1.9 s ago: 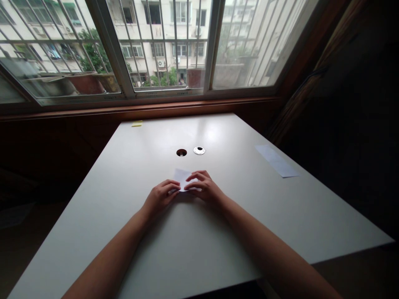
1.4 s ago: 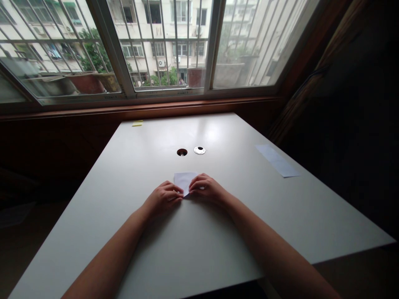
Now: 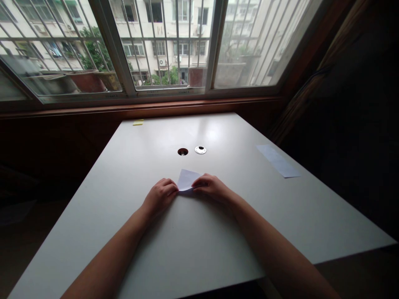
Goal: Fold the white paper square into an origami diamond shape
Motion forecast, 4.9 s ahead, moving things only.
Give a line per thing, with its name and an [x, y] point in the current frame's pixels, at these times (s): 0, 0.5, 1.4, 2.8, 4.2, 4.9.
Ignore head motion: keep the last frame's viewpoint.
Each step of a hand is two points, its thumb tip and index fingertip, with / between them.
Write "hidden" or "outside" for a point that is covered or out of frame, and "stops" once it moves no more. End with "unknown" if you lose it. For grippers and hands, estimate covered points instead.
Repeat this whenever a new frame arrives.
left hand: [177, 191]/[179, 193] [178, 198]/[187, 196] [184, 205]/[197, 197] [182, 202]/[193, 200] [183, 210]/[195, 204] [187, 207]/[200, 201]
right hand: [194, 191]/[192, 187] [197, 180]/[198, 183] [196, 181]/[200, 184] [197, 179]/[198, 176] [199, 180]/[199, 179] [199, 181]/[199, 180]

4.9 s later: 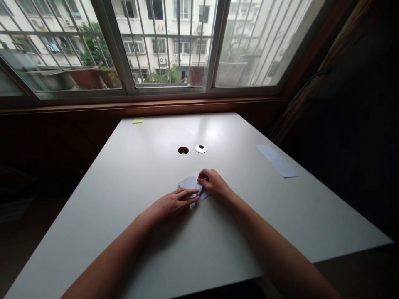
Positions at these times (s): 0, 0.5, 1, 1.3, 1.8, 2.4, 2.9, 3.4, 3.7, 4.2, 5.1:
folded white paper square: [193, 185] [192, 184] [187, 179] [188, 179] [187, 180] stops
left hand: [188, 206]/[201, 200] [186, 204]/[199, 198] [184, 198]/[195, 191] [183, 199]/[194, 192] [183, 200]/[193, 196] [182, 199]/[194, 197] [183, 201]/[193, 200] [184, 204]/[194, 204] [184, 205]/[194, 203] [182, 203]/[195, 201] [181, 208]/[194, 208]
right hand: [199, 180]/[199, 180] [199, 177]/[200, 176] [197, 180]/[193, 177] [196, 182]/[193, 177] [196, 182]/[192, 178] [194, 185]/[191, 179] [193, 186]/[191, 179] stops

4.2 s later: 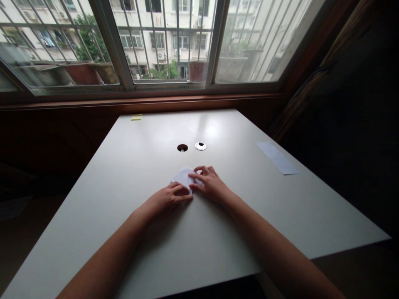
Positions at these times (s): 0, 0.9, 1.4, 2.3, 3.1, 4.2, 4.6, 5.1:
right hand: [192, 186]/[189, 175] [192, 186]/[189, 176] [192, 186]/[189, 176] [192, 186]/[189, 176] [191, 186]/[189, 175] [192, 182]/[189, 174] [192, 180]/[191, 169] [191, 177]/[193, 172]

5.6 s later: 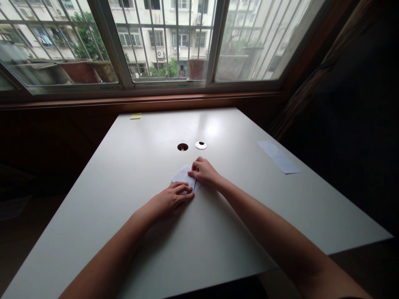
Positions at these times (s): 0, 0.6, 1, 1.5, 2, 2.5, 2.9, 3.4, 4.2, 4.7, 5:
left hand: [186, 202]/[197, 197] [184, 202]/[195, 197] [185, 201]/[195, 197] [184, 202]/[194, 197] [185, 202]/[195, 197] [185, 203]/[196, 196] [184, 199]/[195, 194] [183, 196]/[193, 185] stops
right hand: [189, 172]/[193, 172] [188, 170]/[192, 169] [192, 172]/[192, 164] [196, 173]/[196, 163] [198, 168]/[198, 161] [193, 183]/[194, 170] [194, 185]/[195, 172] [193, 184]/[195, 172] [193, 199]/[193, 178] [194, 187]/[196, 172] [197, 174]/[199, 165]

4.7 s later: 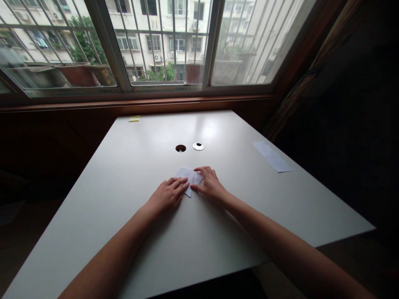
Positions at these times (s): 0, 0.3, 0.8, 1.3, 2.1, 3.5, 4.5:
right hand: [192, 186]/[194, 172] [195, 174]/[196, 165] [195, 173]/[197, 171] [193, 180]/[196, 178] [191, 199]/[194, 194] [193, 191]/[194, 190] [196, 170]/[196, 171]

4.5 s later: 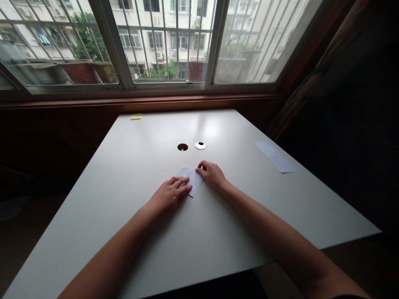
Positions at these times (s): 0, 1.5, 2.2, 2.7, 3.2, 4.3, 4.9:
folded white paper square: [190, 179] [189, 178] [189, 181] [191, 187] [191, 192] [183, 183] [183, 180]
left hand: [184, 194]/[193, 187] [184, 193]/[191, 186] [184, 188]/[187, 178] [185, 186]/[183, 179] [185, 182]/[185, 184] [172, 174]/[172, 178] [170, 173]/[171, 175]
right hand: [198, 169]/[199, 170] [200, 168]/[196, 166] [193, 176]/[192, 170] [194, 177]/[193, 176] [190, 183]/[190, 182] [203, 174]/[203, 176] [205, 170]/[202, 168]

